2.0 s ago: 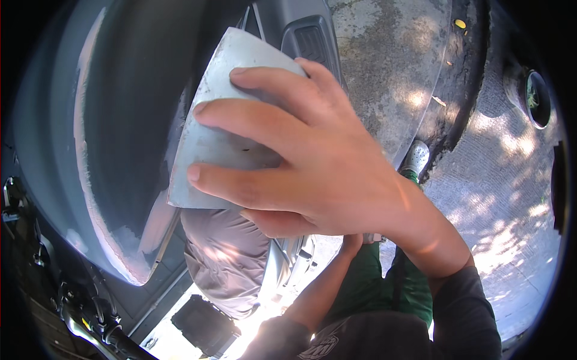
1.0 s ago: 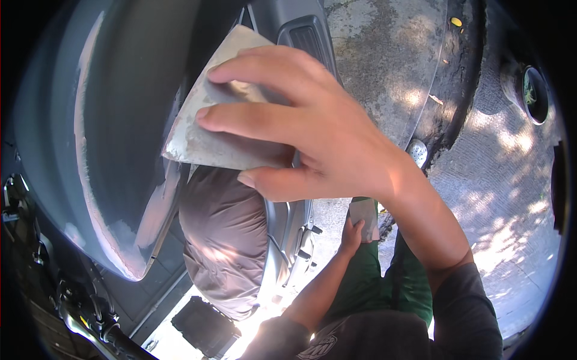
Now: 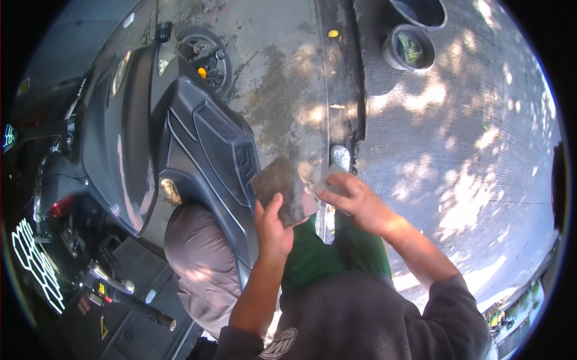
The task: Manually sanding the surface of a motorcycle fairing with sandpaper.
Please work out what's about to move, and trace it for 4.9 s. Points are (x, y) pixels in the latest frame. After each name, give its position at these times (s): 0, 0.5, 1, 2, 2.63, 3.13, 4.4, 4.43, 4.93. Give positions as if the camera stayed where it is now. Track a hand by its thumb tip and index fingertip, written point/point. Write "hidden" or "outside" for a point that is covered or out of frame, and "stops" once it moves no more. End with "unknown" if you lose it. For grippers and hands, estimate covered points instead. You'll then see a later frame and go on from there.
small metal putty spreader: (335, 187) (332, 239) (421, 189) hidden hidden (36, 99) (50, 119) (50, 117) (28, 119)
large metal spreader with pink putty: (283, 192) (266, 195) (272, 207) hidden hidden hidden hidden hidden hidden
left hand: (279, 193)/(275, 182) (264, 212)/(257, 193) (256, 232)/(234, 189) unknown
right hand: (350, 209)/(320, 197) (350, 254)/(318, 252) (416, 221)/(394, 220) unknown

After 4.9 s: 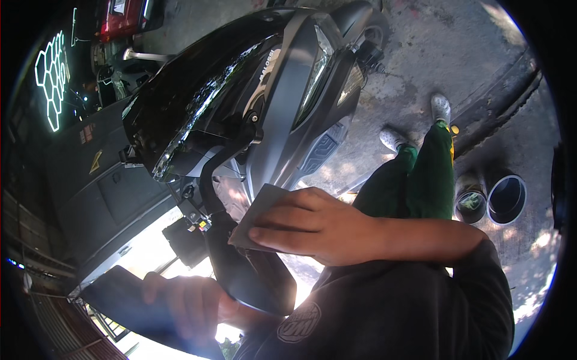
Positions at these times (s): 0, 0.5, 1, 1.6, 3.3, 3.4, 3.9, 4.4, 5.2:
small metal putty spreader: (272, 223) (284, 231) (291, 231) (312, 228) (272, 233) (272, 231) (287, 237) (280, 234) (291, 236)
large metal spreader with pink putty: (146, 310) (153, 304) (156, 298) (167, 247) (139, 284) (137, 282) (143, 290) (148, 289) (158, 291)
left hand: (147, 322)/(146, 296) (151, 304)/(151, 291) (159, 313)/(150, 287) (184, 295)/(139, 241) (151, 289)/(128, 261) (150, 298)/(125, 268) (164, 310)/(137, 288) (150, 298)/(132, 274) (154, 297)/(131, 269)
right hand: (296, 245)/(257, 237) (303, 256)/(267, 243) (309, 255)/(276, 237) (316, 281)/(274, 277) (295, 246)/(252, 230) (295, 245)/(252, 232) (299, 268)/(256, 244) (303, 260)/(269, 234) (297, 274)/(261, 248)

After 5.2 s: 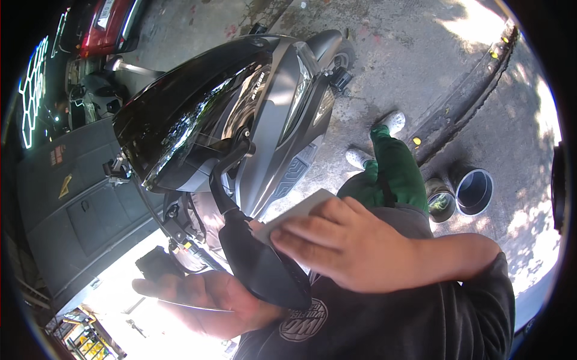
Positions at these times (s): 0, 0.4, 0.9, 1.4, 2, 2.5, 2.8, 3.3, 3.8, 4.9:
small metal putty spreader: (305, 225) (303, 236) (303, 237) (283, 216) (281, 226) (269, 228) (282, 232) (283, 230) (286, 224) (291, 213)
large metal spreader with pink putty: (167, 303) (166, 308) (157, 306) (143, 312) (130, 309) (125, 314) (126, 318) (127, 317) hidden (145, 294)
left hand: (160, 313)/(134, 278) (163, 318)/(133, 283) (152, 316)/(127, 281) (153, 321)/(126, 287) (145, 330)/(117, 285) (133, 326)/(112, 280) (139, 335)/(111, 286) (137, 339)/(111, 289) unknown
right hand: (313, 263)/(280, 239) (315, 272)/(283, 251) (316, 278)/(283, 259) (299, 242)/(270, 223) (307, 243)/(282, 223) (288, 239)/(269, 224) (301, 249)/(279, 238) (307, 250)/(285, 239) (312, 249)/(288, 241) (315, 224)/(298, 208)

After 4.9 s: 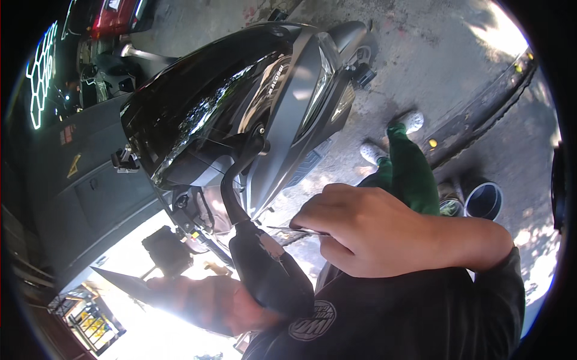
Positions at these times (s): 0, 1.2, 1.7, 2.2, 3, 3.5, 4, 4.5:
small metal putty spreader: (302, 229) (278, 236) (286, 293) (481, 243) (483, 312) (414, 337) (381, 345) (363, 352)
large metal spreader with pink putty: (155, 297) (162, 293) (173, 296) (233, 280) (455, 337) (392, 355) (341, 354) outside
left hand: (162, 315)/(146, 278) (168, 314)/(149, 276) (167, 297)/(151, 266) (221, 316)/(192, 266) (444, 343)/(453, 334) outside/(379, 352) (337, 357)/(329, 350) outside
right hand: (325, 243)/(309, 225) (297, 250)/(295, 240) (319, 290)/(296, 279) (486, 254)/(499, 225) (472, 313)/(474, 320) (410, 339)/(400, 344) (385, 342)/(369, 351) (370, 352)/(355, 355)

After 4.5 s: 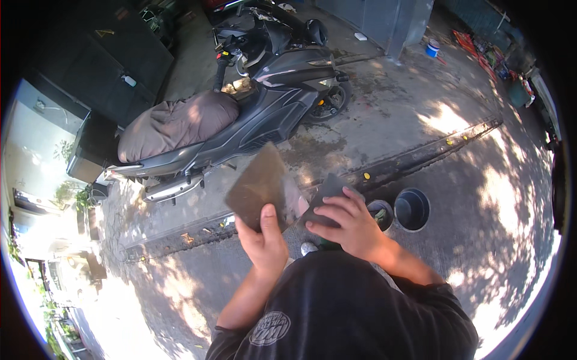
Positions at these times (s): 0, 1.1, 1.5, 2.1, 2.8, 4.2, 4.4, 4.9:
small metal putty spreader: (330, 203) (328, 122) (328, 109) (329, 102) (332, 94) (329, 96) stops
large metal spreader with pink putty: (266, 191) (283, 151) (288, 152) (264, 163) (268, 161) (264, 162) stops
left hand: (267, 207)/(249, 190) (281, 151)/(281, 149) (285, 153)/(284, 150) (262, 164)/(257, 161) (266, 162)/(261, 159) (263, 164)/(257, 160) stops
right hand: (336, 227)/(313, 221) (345, 117)/(327, 116) (325, 119)/(325, 109) (327, 109)/(324, 91) (330, 102)/(319, 88) (325, 104)/(323, 97) stops

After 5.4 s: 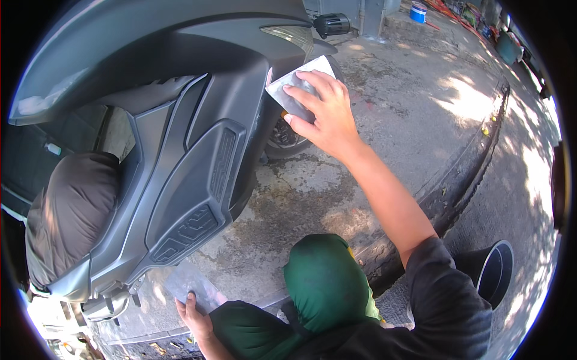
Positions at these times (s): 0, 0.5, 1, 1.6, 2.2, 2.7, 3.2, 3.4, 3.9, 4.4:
small metal putty spreader: (303, 88) (306, 104) (289, 93) (272, 128) (295, 90) (288, 107) (295, 80) (302, 96) (304, 107) (293, 127)
right hand: (289, 120)/(287, 92) (287, 131)/(294, 101) (258, 113)/(283, 86) (248, 157)/(264, 125) (267, 111)/(280, 86) (270, 139)/(280, 108) (282, 111)/(288, 81) (288, 123)/(292, 95) (289, 138)/(293, 113) (270, 152)/(275, 126)

